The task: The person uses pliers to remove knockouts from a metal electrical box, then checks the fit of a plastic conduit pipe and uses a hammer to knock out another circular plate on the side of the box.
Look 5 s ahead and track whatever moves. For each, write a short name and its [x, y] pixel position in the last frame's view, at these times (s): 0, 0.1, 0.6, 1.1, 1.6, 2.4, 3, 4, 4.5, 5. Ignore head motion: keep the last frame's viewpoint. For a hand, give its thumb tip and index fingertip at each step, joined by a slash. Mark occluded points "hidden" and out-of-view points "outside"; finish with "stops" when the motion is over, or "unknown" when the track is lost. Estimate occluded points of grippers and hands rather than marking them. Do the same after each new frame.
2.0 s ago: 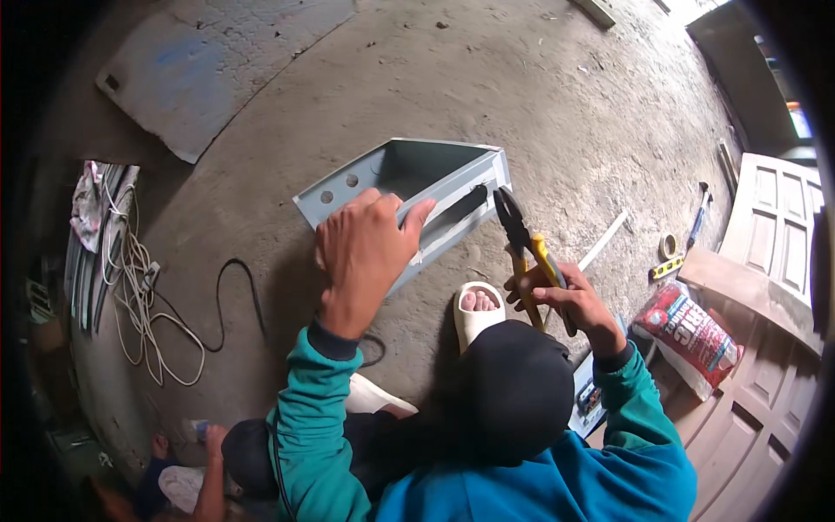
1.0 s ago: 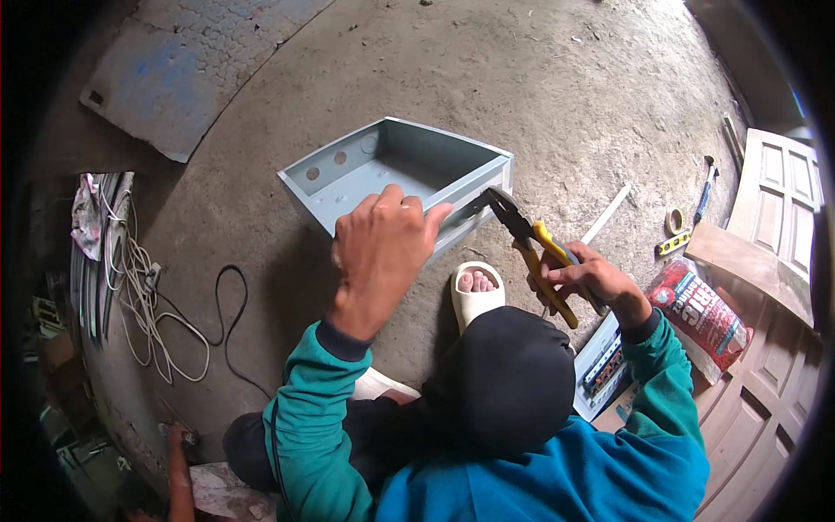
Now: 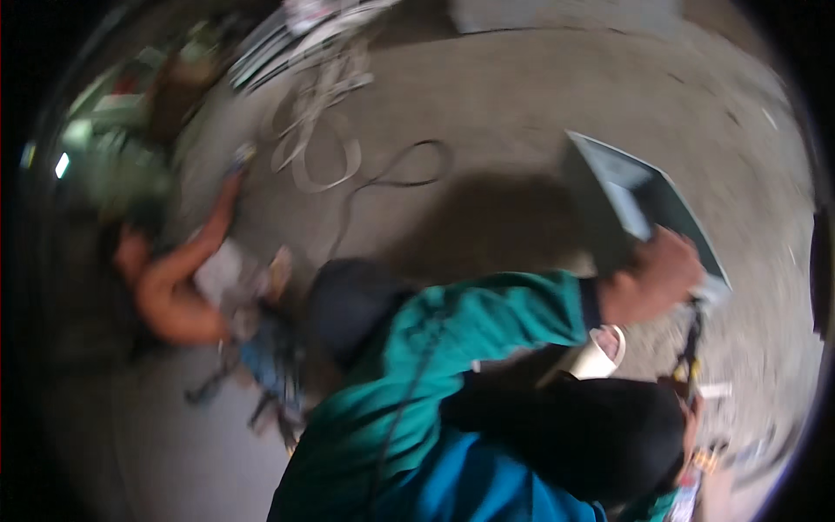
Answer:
gray metal electrical box: [639, 215] [614, 217] [623, 211] [656, 238] [660, 238] [658, 239] [659, 240] [664, 241] [661, 235] [663, 230]
yellow-handled pliers: [689, 355] [683, 353] [683, 344] [667, 348] [675, 338] [676, 341] [680, 333] [720, 329] [731, 289] [733, 273]
left hand: [666, 289]/[663, 280] [675, 277]/[667, 261] [664, 255]/[656, 244] [659, 249]/[631, 228] [658, 252]/[635, 231] [663, 254]/[639, 232] [663, 254]/[638, 232] [676, 231]/[639, 217] [670, 212]/[631, 210] [666, 202]/[630, 205]
right hand: [678, 394]/[678, 379] [674, 382]/[674, 365] [668, 380]/[666, 360] [651, 380]/[647, 367] [658, 368]/[652, 361] [660, 364]/[652, 361] [657, 366]/[654, 369] [710, 361]/[724, 338] [726, 322]/[747, 299] [744, 305]/[753, 283]

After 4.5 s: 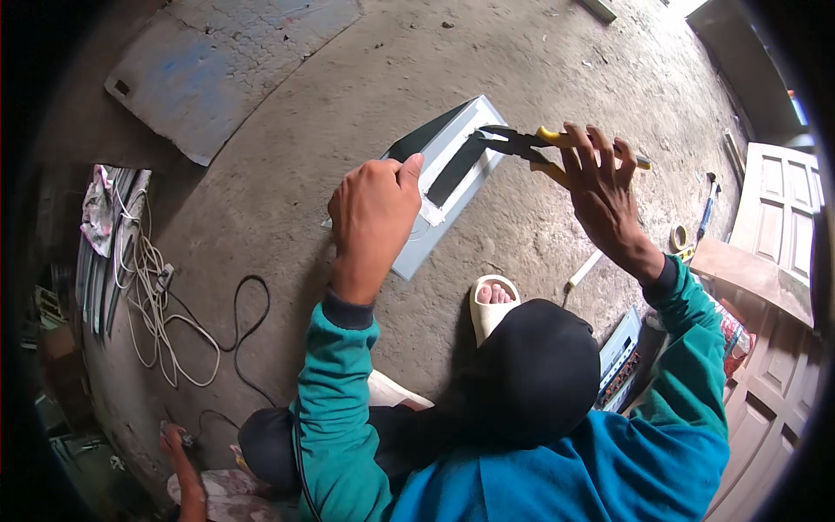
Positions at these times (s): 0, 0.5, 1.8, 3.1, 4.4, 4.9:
gray metal electrical box: [431, 180] [429, 174] [431, 161] [475, 209] [487, 186] [475, 184]
yellow-handled pliers: [545, 147] [535, 135] [548, 170] [591, 209] [616, 190] [638, 245]
left hand: [418, 157]/[392, 186] [409, 153]/[388, 183] [472, 170]/[478, 173] [439, 239]/[416, 176] [494, 206]/[465, 155] [511, 226]/[465, 182]
right hand: [568, 174]/[567, 139] [570, 147]/[561, 123] [503, 211]/[523, 177] [630, 221]/[595, 196] [644, 199]/[653, 169] [658, 306]/[641, 286]

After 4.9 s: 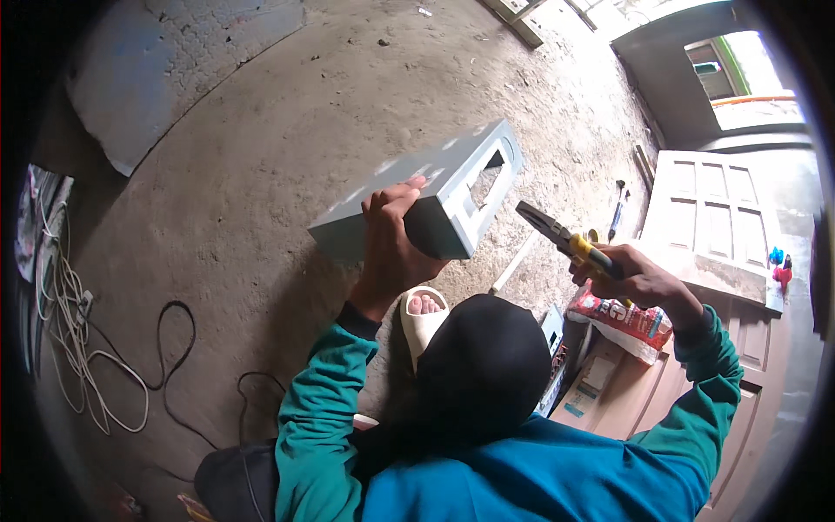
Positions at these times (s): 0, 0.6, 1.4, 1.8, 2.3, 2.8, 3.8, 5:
gray metal electrical box: [424, 193] [419, 185] [390, 183] [386, 194] [387, 202] [385, 202] hidden hidden
yellow-handled pliers: [571, 243] [530, 263] [456, 286] [456, 289] [455, 286] [450, 285] stops
left hand: [455, 233]/[418, 191] [450, 248]/[444, 210] [378, 240]/[390, 232] [379, 245]/[389, 238] [376, 248]/[382, 238] [372, 245]/[377, 235] unknown
right hand: [596, 291]/[576, 277] [542, 308]/[528, 292] [472, 319]/[455, 300] [490, 315]/[462, 312] [497, 294]/[479, 307] [490, 289]/[477, 301] [493, 306]/[469, 317] [486, 291]/[472, 306]

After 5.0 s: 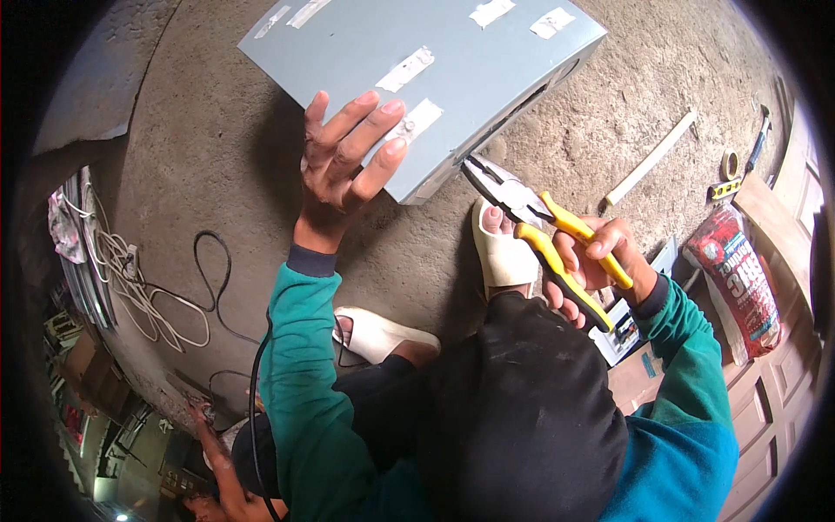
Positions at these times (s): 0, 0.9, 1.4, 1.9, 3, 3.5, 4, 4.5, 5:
gray metal electrical box: hidden [422, 65] [424, 52] [422, 54] [396, 24] outside outside outside outside
yellow-handled pliers: [535, 219] [546, 215] [568, 233] [550, 230] [563, 196] [576, 185] [675, 228] [736, 227] [752, 200]
right hand: [597, 244]/[570, 267] [559, 256]/[555, 262] [581, 277]/[553, 264] [587, 245]/[557, 268] [559, 238]/[565, 230] [550, 210]/[560, 224] [593, 215]/[587, 222] [705, 212]/[695, 212] [725, 189]/[709, 170]

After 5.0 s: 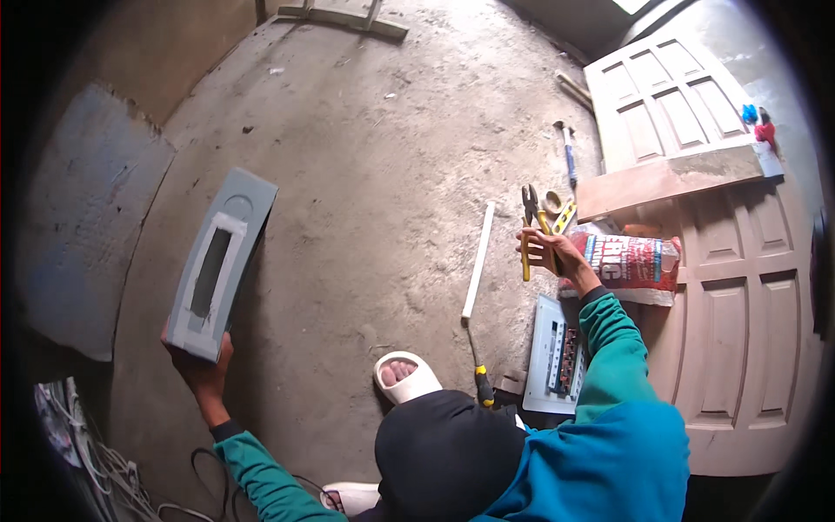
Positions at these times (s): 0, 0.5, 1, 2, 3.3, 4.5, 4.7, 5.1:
gray metal electrical box: [219, 264] [213, 264] [222, 260] [218, 262] [237, 265] [310, 225] [306, 234] [300, 244]
yellow-handled pliers: [535, 224] [533, 247] [538, 261] [548, 226] [517, 269] stops
left hand: [224, 336]/[175, 316] [220, 336]/[173, 317] [220, 334]/[174, 316] [218, 335]/[172, 315] [189, 334]/[183, 321] unknown
right hand: [538, 231]/[522, 231] [544, 248]/[523, 250] [534, 263]/[539, 266] [544, 247]/[547, 249] [414, 295]/[408, 281] [320, 220]/[300, 160] [316, 235]/[289, 183] [313, 248]/[269, 200]

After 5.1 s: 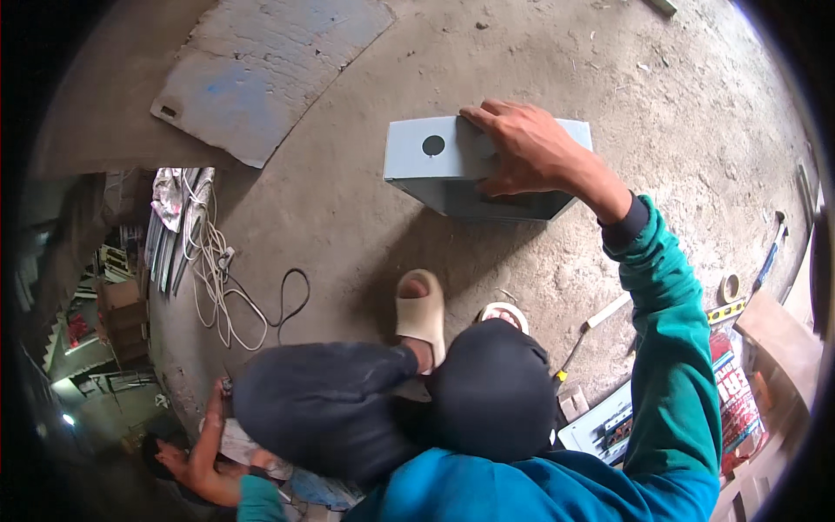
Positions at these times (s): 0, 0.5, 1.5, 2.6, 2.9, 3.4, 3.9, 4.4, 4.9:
gray metal electrical box: [483, 167] [487, 183] [505, 160] [520, 116] [487, 105] [382, 17] [547, 81] [601, 96] [566, 93]
white plastic conduit: [609, 309] [609, 309] [630, 281] [650, 193] [610, 181] [643, 191] [665, 202] [658, 229] [596, 208]
left hand: [279, 417]/[276, 411] [404, 199]/[404, 135] [425, 171]/[461, 93] [492, 139]/[514, 68] [445, 105]/[459, 40] outside [561, 67]/[568, 8] [617, 102]/[649, 59] [612, 231]/[603, 222]
right hand: [493, 180]/[469, 113] [513, 207]/[491, 148] [611, 290]/[626, 295] [642, 213]/[658, 209] [604, 204]/[617, 197] [636, 212]/[647, 206] [652, 219]/[664, 214] [643, 240]/[659, 238] [599, 264]/[608, 252]

